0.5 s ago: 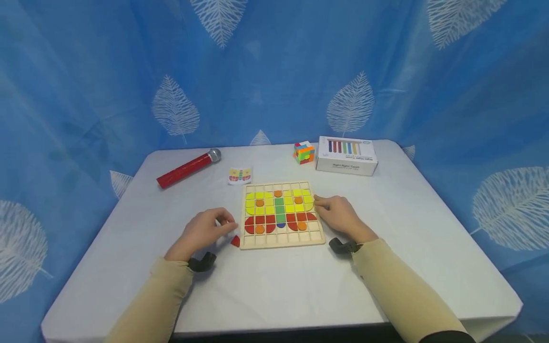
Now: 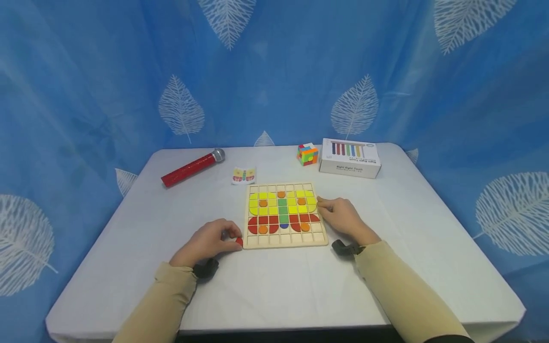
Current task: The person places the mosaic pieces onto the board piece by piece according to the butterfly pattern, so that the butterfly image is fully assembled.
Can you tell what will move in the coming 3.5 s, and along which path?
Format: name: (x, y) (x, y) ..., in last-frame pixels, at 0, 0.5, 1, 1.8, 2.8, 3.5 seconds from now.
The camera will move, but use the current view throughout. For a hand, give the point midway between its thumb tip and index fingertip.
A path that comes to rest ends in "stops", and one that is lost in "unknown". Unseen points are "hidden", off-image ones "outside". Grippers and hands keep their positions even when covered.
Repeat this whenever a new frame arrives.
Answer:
red quarter-circle mosaic piece: (239, 242) (239, 242) (232, 237) (234, 235) (296, 228) (316, 227)
left hand: (241, 244) (242, 246) (238, 244) (235, 240) (296, 234) (318, 231)

